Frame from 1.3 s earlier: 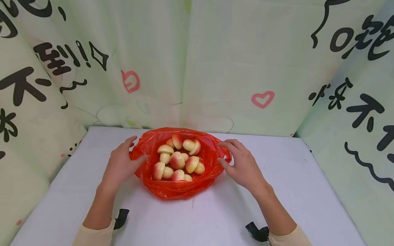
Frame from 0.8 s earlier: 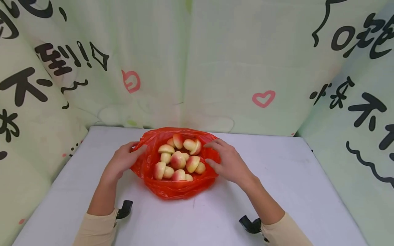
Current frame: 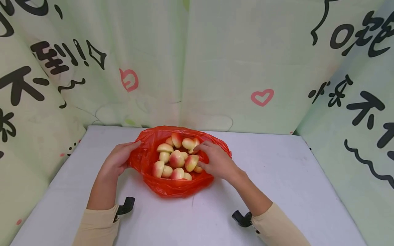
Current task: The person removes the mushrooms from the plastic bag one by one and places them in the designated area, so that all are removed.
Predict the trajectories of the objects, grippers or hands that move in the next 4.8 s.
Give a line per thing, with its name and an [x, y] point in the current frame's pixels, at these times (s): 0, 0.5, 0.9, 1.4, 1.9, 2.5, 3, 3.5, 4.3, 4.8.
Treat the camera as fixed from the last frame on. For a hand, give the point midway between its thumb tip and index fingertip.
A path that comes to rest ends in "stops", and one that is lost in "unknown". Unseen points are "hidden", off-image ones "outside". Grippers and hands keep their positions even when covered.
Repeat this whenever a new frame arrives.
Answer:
red-capped toy mushroom: [193, 164] [193, 164] [193, 164] [193, 165] [193, 165] [193, 162] [196, 159] [203, 156] [227, 138] [233, 137]
right hand: [201, 157] [197, 159] [197, 160] [196, 163] [197, 162] [198, 160] [200, 157] [208, 154] [232, 136] [238, 135]

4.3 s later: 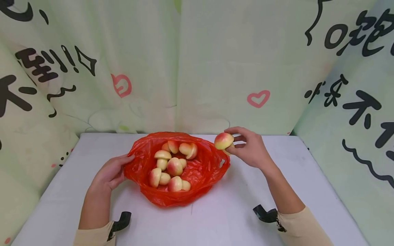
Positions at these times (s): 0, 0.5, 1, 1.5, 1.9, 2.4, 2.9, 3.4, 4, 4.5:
red-capped toy mushroom: [225, 142] [230, 140] [234, 144] [235, 149] [236, 150] stops
right hand: [230, 140] [236, 138] [239, 141] [240, 146] stops

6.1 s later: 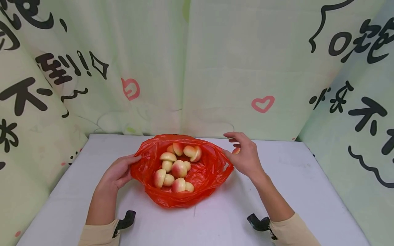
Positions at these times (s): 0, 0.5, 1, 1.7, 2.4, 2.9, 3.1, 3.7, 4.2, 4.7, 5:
right hand: [228, 142] [218, 147] [211, 152] [196, 166] [189, 177] [188, 181] [187, 184] [185, 187] [185, 187] [188, 183] [189, 179]

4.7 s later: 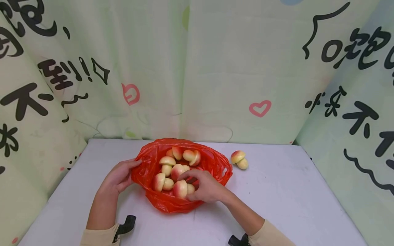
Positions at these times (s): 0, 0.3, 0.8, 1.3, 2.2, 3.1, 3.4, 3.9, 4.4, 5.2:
red-capped toy mushroom: [183, 189] [184, 185] [187, 181] [192, 177] [207, 170] [227, 162] [235, 159] [243, 159] [243, 167] [241, 173]
right hand: [187, 187] [189, 182] [192, 178] [196, 174] [211, 167] [231, 160] [239, 157] [246, 157] [246, 165] [245, 170]

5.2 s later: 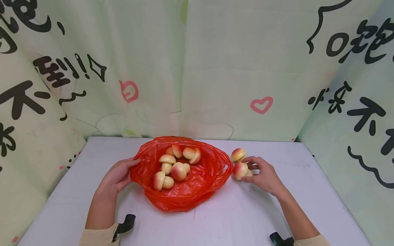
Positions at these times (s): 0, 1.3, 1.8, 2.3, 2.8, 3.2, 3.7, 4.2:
right hand: [246, 168] [246, 168] [248, 167] [251, 161] [241, 157] [235, 155] [219, 157] [205, 160]

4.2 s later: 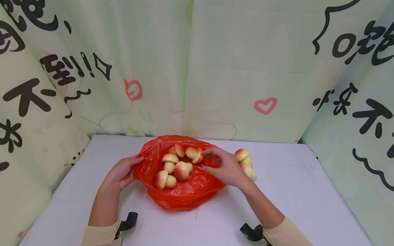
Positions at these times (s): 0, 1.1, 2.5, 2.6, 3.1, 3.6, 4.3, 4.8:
red-capped toy mushroom: [183, 170] [182, 170] [182, 171] [182, 171] [184, 172] [185, 172] [191, 168] [196, 166]
right hand: [208, 160] [188, 165] [185, 168] [185, 169] [186, 169] [189, 169] [195, 165] [200, 164]

